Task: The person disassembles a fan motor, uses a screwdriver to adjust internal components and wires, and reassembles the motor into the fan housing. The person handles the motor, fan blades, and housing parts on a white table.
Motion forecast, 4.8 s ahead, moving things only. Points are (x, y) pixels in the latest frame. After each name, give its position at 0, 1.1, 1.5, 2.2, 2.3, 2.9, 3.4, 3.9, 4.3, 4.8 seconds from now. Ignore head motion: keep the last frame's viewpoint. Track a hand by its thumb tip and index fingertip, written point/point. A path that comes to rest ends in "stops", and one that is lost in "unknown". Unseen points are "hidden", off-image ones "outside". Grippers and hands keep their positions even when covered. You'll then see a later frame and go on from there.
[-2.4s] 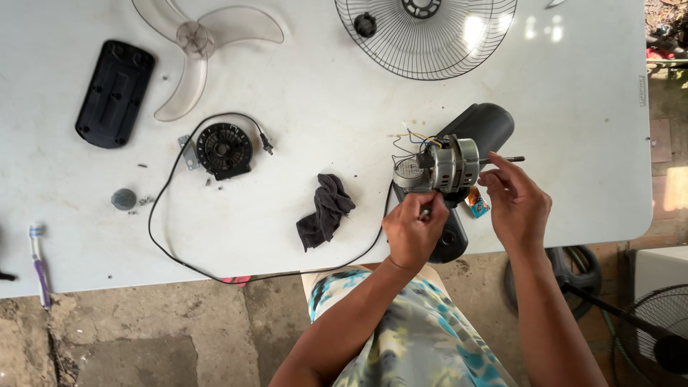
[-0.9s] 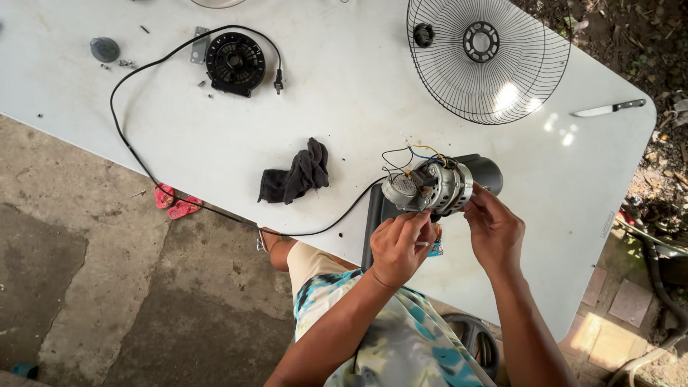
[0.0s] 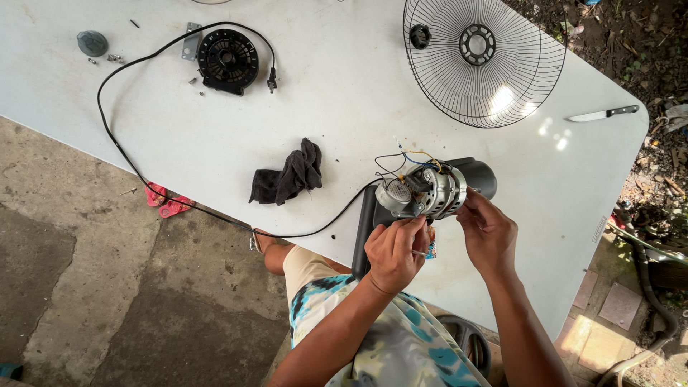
metal fan motor on black stand: (441, 191) (448, 191) (463, 198) (471, 209) (470, 212) (481, 213) (483, 213) (488, 210) stops
orange-handled screwdriver: (419, 254) (407, 257) (404, 258) (397, 243) (393, 247) (397, 253) (403, 257) (413, 259) (421, 256) (423, 255)
left hand: (423, 222)/(418, 216) (428, 231)/(439, 213) (424, 217)/(428, 203) (446, 221)/(446, 227) (442, 223)/(444, 227) (446, 230)/(448, 231) (453, 237)/(455, 237) (465, 235)/(464, 238) (475, 232)/(465, 240) (489, 230)/(470, 237)
right hand: (458, 207)/(462, 187) (463, 218)/(467, 206) (467, 229)/(464, 225) (450, 241)/(456, 239) (451, 240)/(455, 237) (462, 242)/(471, 240) (458, 241)/(481, 240) (463, 238)/(487, 239) (465, 236)/(483, 238) (463, 234)/(484, 232)

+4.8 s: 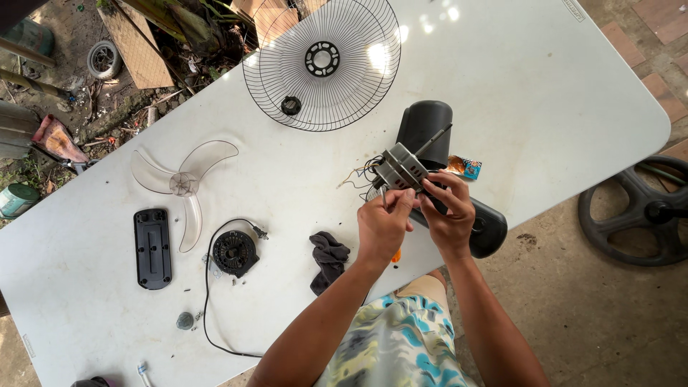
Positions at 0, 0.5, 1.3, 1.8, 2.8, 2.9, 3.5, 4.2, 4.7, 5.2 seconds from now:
metal fan motor on black stand: (402, 170) (416, 161) (451, 145) (419, 170) (428, 172) (430, 172) (424, 173) stops
orange-handled screwdriver: (396, 253) (407, 201) (424, 242) (410, 244) (403, 258) (405, 247) (398, 211) stops
left hand: (411, 190)/(416, 202) (423, 196)/(426, 189) (449, 185)/(455, 168) (421, 198)/(422, 177) (418, 275)/(405, 256) (412, 265)/(399, 247) (386, 216)/(397, 215) (384, 217)/(394, 214) (383, 218)/(394, 217) (384, 220)/(394, 221)
right hand: (419, 198)/(423, 184) (431, 194)/(434, 179) (465, 179)/(468, 161) (445, 189)/(444, 178) (461, 152)/(462, 150) (462, 151)/(464, 151) (442, 177)/(444, 175) (436, 185)/(441, 179) stops

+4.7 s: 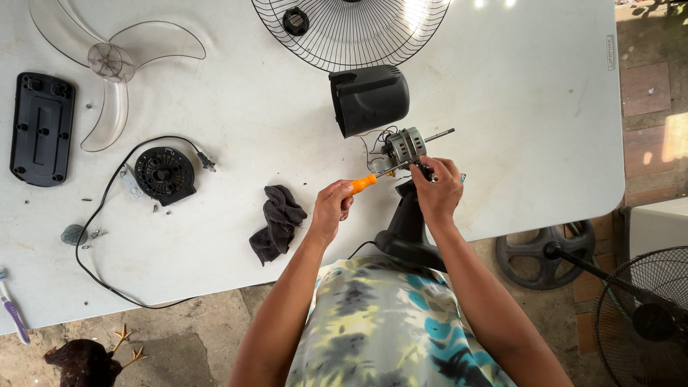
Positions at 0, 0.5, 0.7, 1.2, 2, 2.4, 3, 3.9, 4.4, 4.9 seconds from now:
left hand: (348, 186)/(358, 186) (348, 187)/(357, 190) (350, 188)/(358, 188) (348, 184)/(352, 183) (348, 178)/(356, 182) (366, 187)/(351, 161) (361, 185)/(348, 164) (357, 176)/(363, 191) (368, 176)/(376, 194) (372, 179)/(380, 198)

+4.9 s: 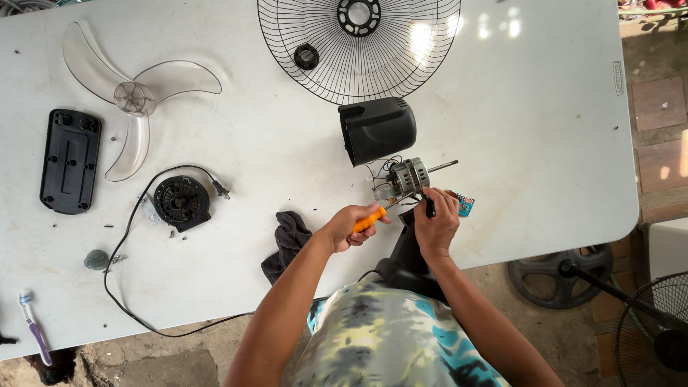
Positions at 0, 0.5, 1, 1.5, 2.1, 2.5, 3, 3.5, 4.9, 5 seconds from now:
metal fan motor on black stand: (409, 176) (410, 179) (408, 178) (408, 178) (412, 182) (445, 181) (344, 237) (314, 247) (359, 230) (359, 230)
orange-handled screwdriver: (372, 218) (380, 213) (376, 213) (382, 210) (346, 239) (336, 233) (286, 260) (275, 280) (266, 266) (253, 268)
left hand: (375, 205)/(384, 223) (385, 220)/(373, 213) (385, 215)/(378, 216) (387, 216)/(372, 207) (354, 247)/(348, 242) (355, 235)/(355, 225) (310, 272)/(308, 225) (279, 260)/(289, 267) (279, 269)/(262, 269) (262, 268)/(247, 271)
right hand: (423, 202)/(426, 191) (425, 203)/(426, 191) (425, 202)/(426, 191) (425, 202)/(426, 192) (429, 211)/(424, 208) (439, 237)/(448, 208) (345, 273)/(372, 253) (341, 256)/(340, 255) (321, 289)/(329, 273) (311, 289)/(318, 275)

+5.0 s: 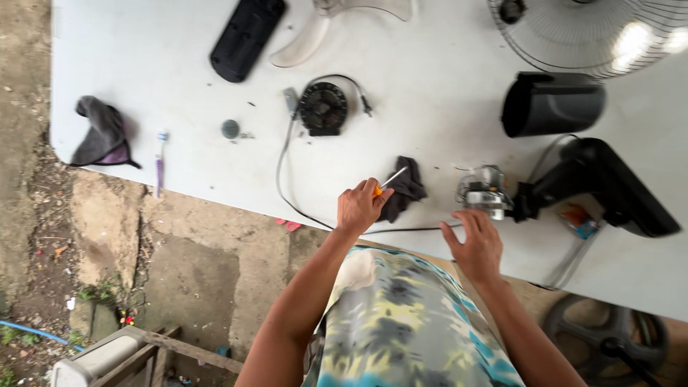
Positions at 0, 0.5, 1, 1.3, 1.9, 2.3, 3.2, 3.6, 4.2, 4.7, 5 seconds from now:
metal fan motor on black stand: (484, 198) (484, 198) (484, 198) (484, 198) (484, 198) (488, 208) (492, 215) (495, 212) (485, 210) (489, 211) (491, 212)
orange-handled screwdriver: (380, 190) (298, 145) (302, 152) (314, 152) (428, 203) (466, 186) (479, 202) (459, 199) (448, 204) (478, 196) (472, 210)
left hand: (387, 193)/(373, 190) (301, 145)/(294, 136) (301, 153)/(304, 143) (324, 154)/(322, 150) (435, 214)/(433, 205) (475, 195)/(476, 190) (483, 205)/(493, 196) (466, 204)/(478, 190) (450, 206)/(457, 203) (482, 199)/(490, 194) (472, 208)/(497, 199)
right hand: (441, 226)/(455, 216) (398, 211)/(406, 208) (379, 210)/(384, 208) (371, 207)/(369, 206) (436, 226)/(429, 224) (474, 233)/(474, 231) (477, 225)/(477, 224) (476, 226)/(477, 225) (464, 236)/(465, 233) (474, 221)/(475, 219) (477, 219)/(477, 218)

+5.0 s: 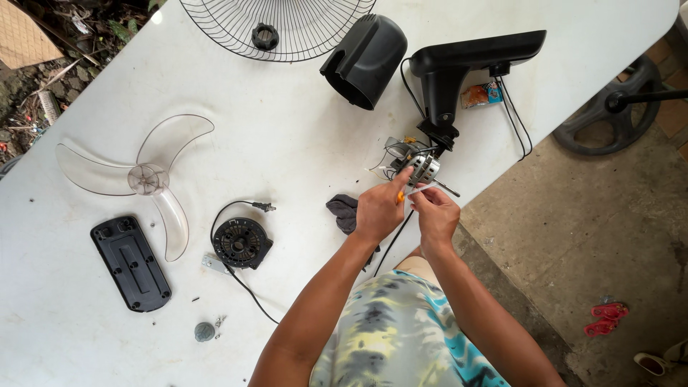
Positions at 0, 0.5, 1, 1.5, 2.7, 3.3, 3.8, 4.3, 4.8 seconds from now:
orange-handled screwdriver: (402, 196) (386, 198) (345, 195) (347, 173) (355, 168) (355, 163) (357, 156) stops
left hand: (401, 193)/(409, 168) (391, 194)/(395, 171) (350, 205)/(344, 182) (347, 165)/(343, 169) (351, 142)/(343, 158) (351, 145)/(344, 145) (346, 133)/(346, 149) (357, 144)/(353, 135) (352, 147)/(348, 134)

